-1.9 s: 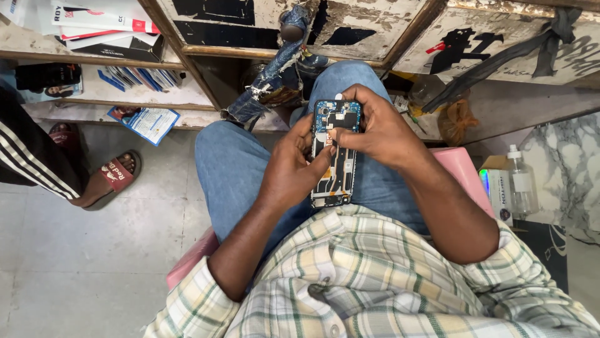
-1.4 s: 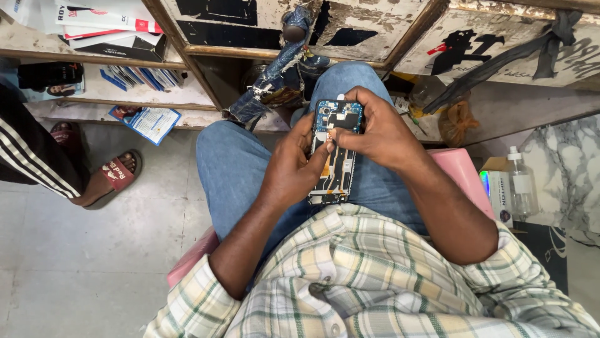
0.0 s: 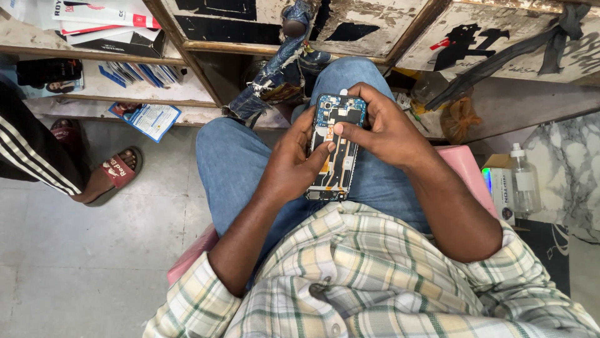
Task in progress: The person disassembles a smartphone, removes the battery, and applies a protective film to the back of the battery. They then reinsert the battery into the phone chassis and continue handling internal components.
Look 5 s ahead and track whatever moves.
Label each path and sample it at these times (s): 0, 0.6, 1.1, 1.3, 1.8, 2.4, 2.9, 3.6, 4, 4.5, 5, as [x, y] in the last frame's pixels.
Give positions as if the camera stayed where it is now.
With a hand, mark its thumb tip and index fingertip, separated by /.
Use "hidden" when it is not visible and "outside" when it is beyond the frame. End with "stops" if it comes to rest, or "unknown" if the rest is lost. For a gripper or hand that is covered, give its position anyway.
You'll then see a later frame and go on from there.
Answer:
left hand: [333, 145]/[323, 101] [332, 145]/[322, 100] [331, 149]/[321, 99] [331, 146]/[320, 96] [328, 147]/[320, 96] [327, 146]/[319, 97] [327, 142]/[317, 98] [328, 131]/[321, 101] [326, 130]/[325, 105] [325, 129]/[324, 103] [329, 135]/[326, 109]

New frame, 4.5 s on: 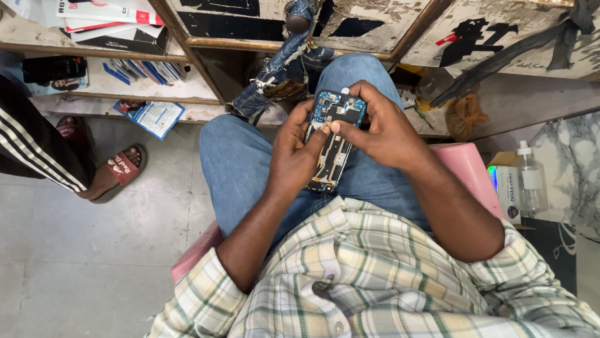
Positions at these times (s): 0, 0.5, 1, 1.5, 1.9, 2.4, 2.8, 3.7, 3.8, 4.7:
opened smartphone chassis: [333, 140] [334, 146] [337, 145] [333, 146] [331, 147] [325, 141] [331, 145] [326, 150] [328, 147] [321, 133]
left hand: [327, 125]/[326, 99] [331, 131]/[328, 104] [333, 134]/[325, 102] [331, 130]/[326, 102] [326, 129]/[323, 104] [316, 122]/[312, 99] [329, 129]/[327, 105] [324, 126]/[325, 118] [325, 127]/[326, 114] [312, 115]/[310, 102]
right hand: [332, 128]/[338, 106] [338, 126]/[336, 106] [334, 129]/[338, 110] [335, 128]/[335, 108] [331, 125]/[331, 104] [332, 125]/[326, 102] [333, 125]/[338, 108] [325, 130]/[332, 116] [326, 125]/[333, 112] [318, 148]/[321, 97]

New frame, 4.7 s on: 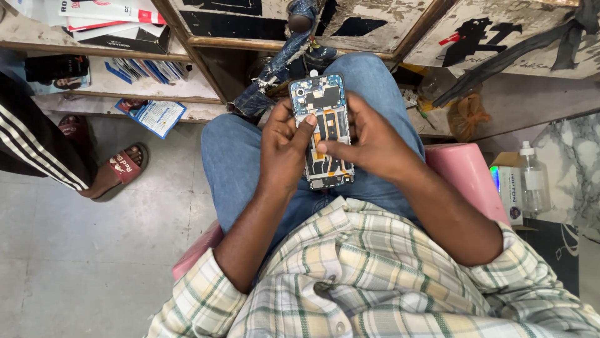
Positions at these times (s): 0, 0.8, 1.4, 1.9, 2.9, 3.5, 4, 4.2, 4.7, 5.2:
opened smartphone chassis: [322, 133] [322, 128] [298, 111] [286, 102] [329, 110] [304, 88] [296, 96] [304, 88] [312, 89] [311, 92]
left hand: [314, 115]/[311, 102] [312, 115]/[308, 101] [285, 103]/[274, 86] [266, 96]/[252, 74] [310, 121]/[300, 101] [287, 106]/[283, 95] [286, 105]/[279, 98] [290, 105]/[284, 97] [295, 105]/[290, 95] [297, 105]/[294, 96]
right hand: [319, 148]/[323, 97] [319, 147]/[316, 112] [322, 147]/[317, 129] [328, 137]/[323, 116] [378, 109]/[371, 83] outside outside outside outside outside

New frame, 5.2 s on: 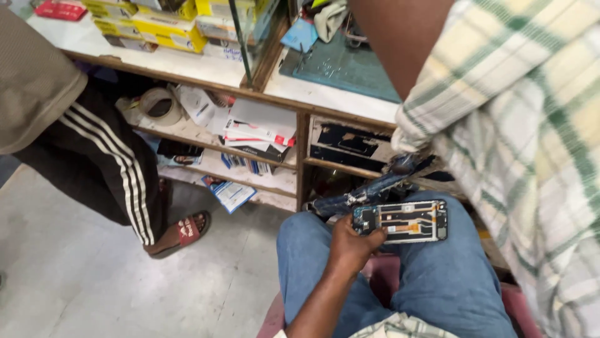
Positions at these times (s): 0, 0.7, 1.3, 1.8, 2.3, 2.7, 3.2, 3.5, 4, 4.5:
opened smartphone chassis: [399, 223] [405, 225] [404, 225] [410, 227] [407, 228] [414, 245] [420, 259] stops
silver phone battery with yellow edges: hidden hidden hidden hidden outside [477, 219] [457, 242] [453, 250] [437, 261] [433, 266]
left hand: [386, 229]/[383, 222] [388, 231]/[386, 221] [389, 233]/[388, 221] [392, 232]/[389, 221] [390, 234]/[388, 222] [397, 250]/[394, 238] [403, 260]/[401, 253] [404, 259]/[400, 252] [393, 248]/[398, 248] [393, 249]/[398, 247]
right hand: [335, 136]/[338, 111] [329, 121]/[334, 100] [324, 115]/[329, 96] [312, 109]/[318, 91] [371, 6]/outside [496, 209]/[482, 195] [468, 246]/[462, 222] [461, 252]/[454, 228] [444, 261]/[437, 238] [439, 265]/[434, 245]

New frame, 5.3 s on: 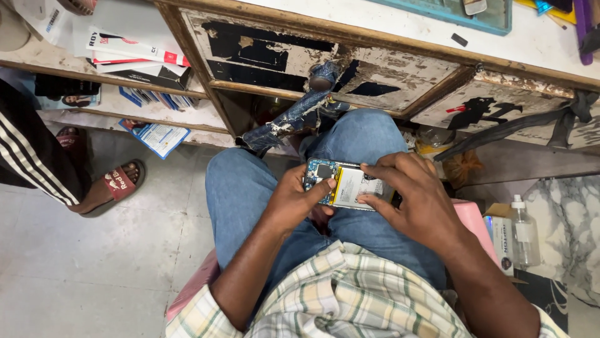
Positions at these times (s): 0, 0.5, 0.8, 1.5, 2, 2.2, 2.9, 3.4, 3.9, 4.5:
opened smartphone chassis: [352, 186] [352, 186] [359, 193] [356, 188] [342, 169] [343, 173] [354, 188] [356, 190] [355, 193] [353, 197]
silver phone battery with yellow edges: [361, 189] [363, 188] [369, 197] [365, 193] [347, 181] [347, 184] [353, 202] [356, 205] [355, 207] [351, 211]
left hand: [334, 179]/[338, 177] [339, 187]/[335, 180] [342, 192]/[338, 186] [330, 179]/[331, 168] [341, 185]/[340, 171] [342, 188]/[342, 177] [350, 202]/[346, 194] [353, 203]/[348, 197] [353, 202]/[355, 191] [344, 186]/[343, 189]
right hand: [361, 204]/[366, 171] [366, 200]/[371, 156] [381, 201]/[371, 175] [383, 197]/[372, 184] [369, 185]/[365, 171] [368, 189]/[365, 176] [371, 179]/[365, 173] [372, 179]/[369, 176] [370, 176]/[367, 175] [359, 188]/[358, 172]

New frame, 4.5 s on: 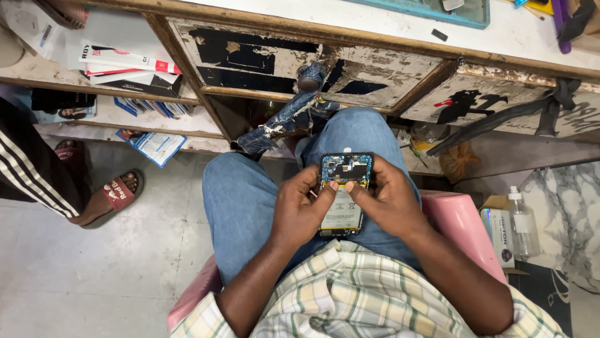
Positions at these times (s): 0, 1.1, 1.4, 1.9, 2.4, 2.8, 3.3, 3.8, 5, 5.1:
opened smartphone chassis: [344, 194] [333, 188] [322, 170] [320, 177] [316, 166] [314, 175] [300, 187] [302, 188] [308, 210] [309, 210]
silver phone battery with yellow edges: [342, 208] [336, 202] [329, 180] [328, 186] [326, 173] [327, 182] [316, 196] hidden hidden hidden
left hand: [334, 184]/[333, 188] [323, 179]/[325, 168] [305, 160]/[309, 152] [305, 156]/[308, 156] [285, 151]/[296, 146] [277, 177]/[291, 133] [285, 179]/[278, 158] [298, 166]/[286, 154] [299, 206]/[298, 169] [299, 205]/[298, 169]
right hand: [350, 185]/[347, 170] [339, 186]/[340, 163] [342, 184]/[341, 156] [339, 190]/[336, 159] [323, 214]/[337, 149] [332, 221]/[329, 164] [323, 231]/[310, 182] [328, 213]/[319, 187] [320, 229]/[317, 213] [321, 229]/[318, 212]

